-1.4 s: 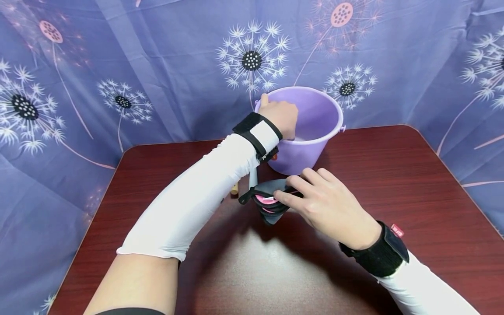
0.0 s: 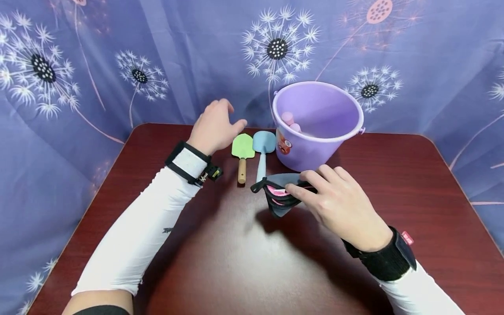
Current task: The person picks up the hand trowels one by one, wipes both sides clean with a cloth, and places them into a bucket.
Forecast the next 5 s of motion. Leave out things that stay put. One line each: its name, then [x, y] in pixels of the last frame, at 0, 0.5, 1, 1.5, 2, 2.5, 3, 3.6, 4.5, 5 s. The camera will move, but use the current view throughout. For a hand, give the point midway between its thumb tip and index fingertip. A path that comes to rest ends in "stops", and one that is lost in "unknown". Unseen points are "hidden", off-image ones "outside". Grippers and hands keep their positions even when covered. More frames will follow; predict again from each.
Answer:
green trowel with wooden handle: [243, 155] [243, 155] [241, 154] [234, 148] [225, 139] [242, 163] [266, 176] [262, 184] [261, 176] [260, 176]
folded gray and pink cloth: [283, 192] [280, 193] [280, 192] [281, 193] [282, 191] [280, 189] [280, 189] [285, 185] [300, 171] [298, 172]
left hand: [241, 117] [241, 157] [245, 170] [233, 159] [218, 156] [225, 178] [244, 195] [246, 195] [240, 192] [239, 192]
right hand: [297, 189] [295, 188] [295, 188] [296, 189] [297, 188] [295, 185] [294, 185] [297, 179] [310, 168] [306, 173]

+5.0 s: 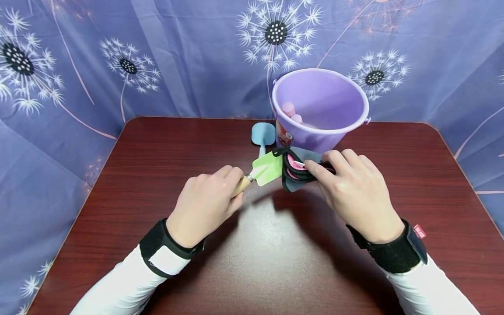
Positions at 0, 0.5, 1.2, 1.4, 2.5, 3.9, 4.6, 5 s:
green trowel with wooden handle: [261, 172] [263, 178] [269, 170] [270, 168] [263, 170] [267, 163] [271, 171] [267, 181]
folded gray and pink cloth: [301, 168] [288, 180] [279, 190] [280, 189] [306, 165] [283, 189] [282, 192] [288, 184]
left hand: [239, 190] [246, 192] [249, 192] [248, 191] [241, 187] [246, 189] [250, 191] [251, 195]
right hand: [310, 168] [300, 176] [294, 186] [294, 185] [314, 166] [296, 185] [296, 185] [300, 180]

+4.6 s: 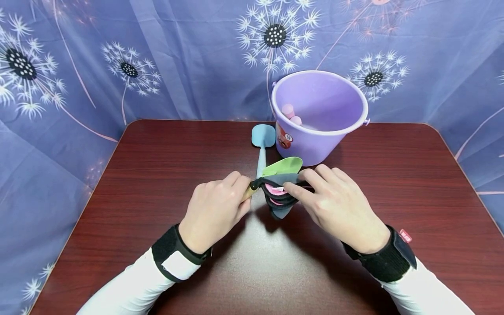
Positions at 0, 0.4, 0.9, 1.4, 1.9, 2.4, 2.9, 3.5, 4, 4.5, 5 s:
green trowel with wooden handle: [271, 172] [267, 183] [266, 177] [265, 172] [264, 173] [266, 179] [270, 172] [272, 173] [267, 180] [265, 175] [263, 172]
folded gray and pink cloth: [282, 193] [287, 186] [299, 173] [308, 166] [305, 170] [289, 185] [283, 191] [281, 191] [293, 177] [304, 168] [310, 163]
right hand: [295, 186] [300, 182] [312, 169] [320, 163] [313, 171] [302, 180] [295, 186] [295, 184] [302, 176] [316, 165] [318, 165]

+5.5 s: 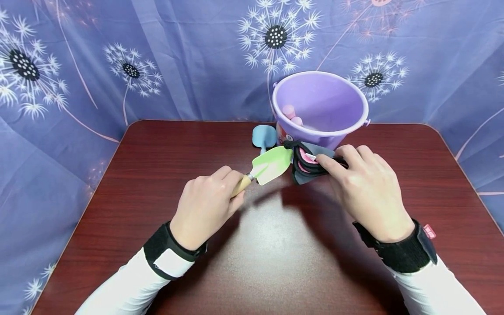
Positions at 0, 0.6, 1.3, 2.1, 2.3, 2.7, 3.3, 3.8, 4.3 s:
green trowel with wooden handle: [262, 170] [265, 176] [256, 164] [269, 173] [265, 184] stops
folded gray and pink cloth: [311, 162] [291, 184] [282, 194] [285, 189] [288, 186] [297, 175] [305, 168] [298, 173] [289, 184]
left hand: [242, 189] [248, 194] [244, 186] [253, 197] [252, 199] [248, 193] [244, 190] [248, 192] [251, 194]
right hand: [322, 163] [303, 180] [295, 189] [298, 184] [300, 181] [307, 173] [313, 170] [307, 173] [300, 180]

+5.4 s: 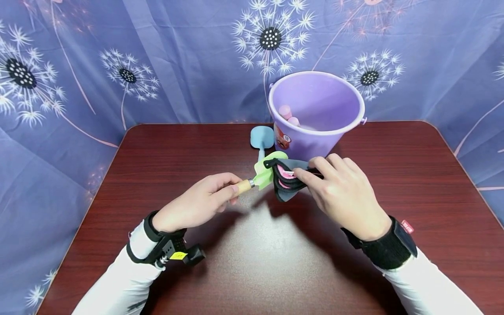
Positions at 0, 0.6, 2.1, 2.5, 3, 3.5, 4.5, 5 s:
green trowel with wooden handle: [262, 177] [260, 176] [258, 168] [262, 171] [266, 172] [264, 181] [263, 182] [266, 186]
folded gray and pink cloth: [291, 178] [299, 170] [281, 191] [278, 194] [282, 189] [291, 177] [298, 171] [292, 176]
left hand: [244, 191] [239, 189] [243, 188] [248, 193] [252, 197] [247, 196] [246, 199] [251, 201]
right hand: [302, 174] [311, 168] [292, 187] [291, 188] [295, 181] [301, 173] [310, 169] [303, 175]

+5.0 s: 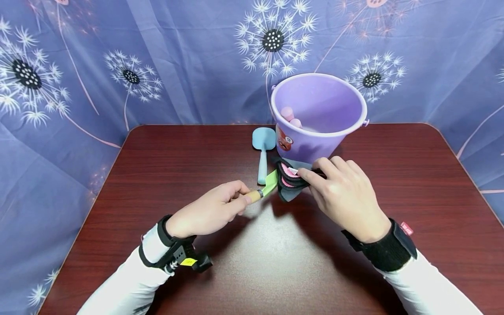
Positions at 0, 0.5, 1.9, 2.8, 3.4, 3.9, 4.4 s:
green trowel with wooden handle: [268, 187] [267, 190] [265, 183] [263, 178] [262, 175] [257, 166] [244, 134]
folded gray and pink cloth: [295, 177] [288, 186] [296, 175] [300, 172] [288, 185] [281, 193] [285, 186]
left hand: [253, 202] [257, 202] [247, 197] [243, 193] [246, 192] [244, 183] [235, 152]
right hand: [306, 176] [300, 181] [307, 175] [311, 171] [300, 180] [294, 189] [299, 186]

